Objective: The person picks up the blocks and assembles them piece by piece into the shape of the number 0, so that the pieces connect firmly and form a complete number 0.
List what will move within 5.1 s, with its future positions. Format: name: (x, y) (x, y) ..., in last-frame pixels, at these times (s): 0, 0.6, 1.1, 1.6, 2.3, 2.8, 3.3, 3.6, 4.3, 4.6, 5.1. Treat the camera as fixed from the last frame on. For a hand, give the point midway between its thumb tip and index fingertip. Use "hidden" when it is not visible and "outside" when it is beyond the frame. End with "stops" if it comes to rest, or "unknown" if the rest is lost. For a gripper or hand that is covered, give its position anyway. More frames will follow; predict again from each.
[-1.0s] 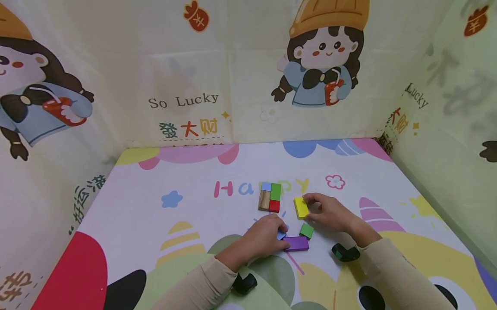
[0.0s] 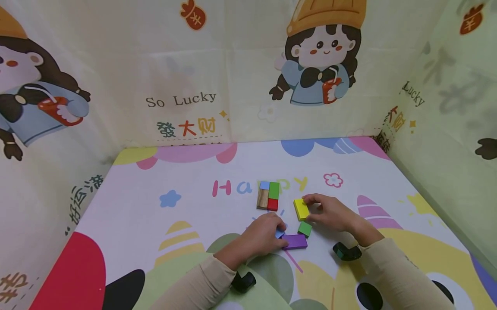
right hand: (304, 212) (306, 213) (305, 214) (305, 214) (305, 214) (305, 213) (306, 211) (307, 214) (303, 216) (297, 210) (285, 209)

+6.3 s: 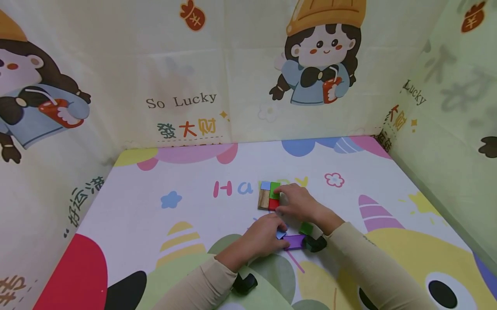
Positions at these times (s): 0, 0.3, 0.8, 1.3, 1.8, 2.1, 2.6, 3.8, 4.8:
small red block: (273, 204) (277, 202) (280, 198) (280, 197) (280, 196) (280, 196) (282, 198) (290, 192) (294, 192)
right hand: (275, 203) (278, 201) (283, 197) (284, 199) (280, 197) (280, 198) (282, 199) (291, 193) (296, 193)

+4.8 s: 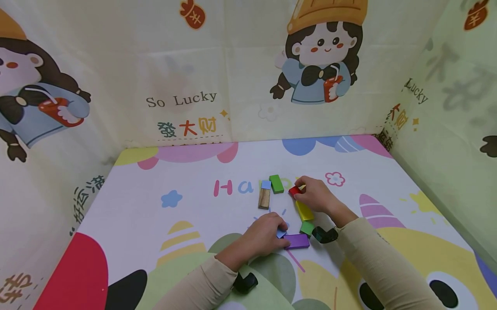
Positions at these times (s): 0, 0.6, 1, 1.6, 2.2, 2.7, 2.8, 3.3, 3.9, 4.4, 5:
right hand: (296, 192) (296, 190) (295, 191) (295, 193) (295, 193) (295, 194) (295, 194) (294, 194) (294, 193) (300, 197) (306, 212)

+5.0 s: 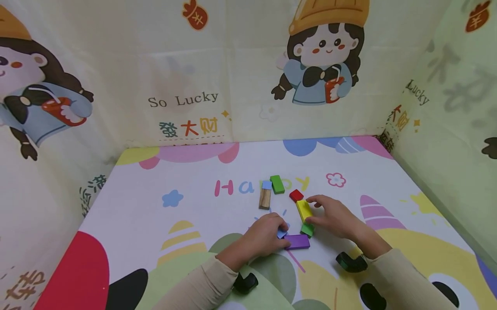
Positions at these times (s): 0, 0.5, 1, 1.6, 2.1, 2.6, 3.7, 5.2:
left hand: (289, 241) (289, 241) (289, 241) (289, 241) (290, 241) (287, 234) (267, 202) (269, 199)

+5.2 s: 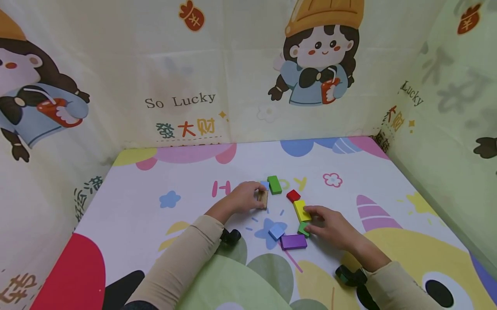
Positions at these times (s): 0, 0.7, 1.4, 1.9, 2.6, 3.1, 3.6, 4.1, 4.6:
natural wood rectangular block: (263, 200) (263, 199) (263, 200) (263, 201) (266, 205) (268, 209) (269, 211) stops
left hand: (266, 200) (265, 200) (263, 201) (262, 204) (265, 206) (267, 210) (268, 213) stops

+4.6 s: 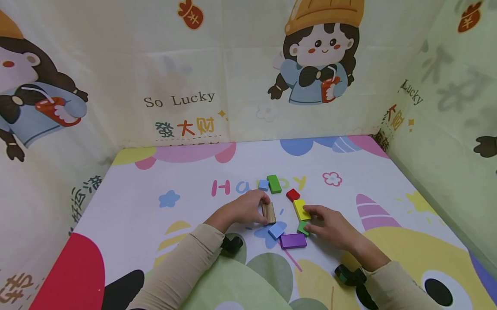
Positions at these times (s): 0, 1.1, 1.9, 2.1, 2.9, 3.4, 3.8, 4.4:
small light blue cube: (263, 184) (263, 184) (263, 184) (263, 184) (263, 184) (263, 184) (265, 188) (267, 194)
left hand: (269, 215) (269, 215) (270, 211) (268, 203) (265, 187) (264, 185) (265, 187) (267, 193)

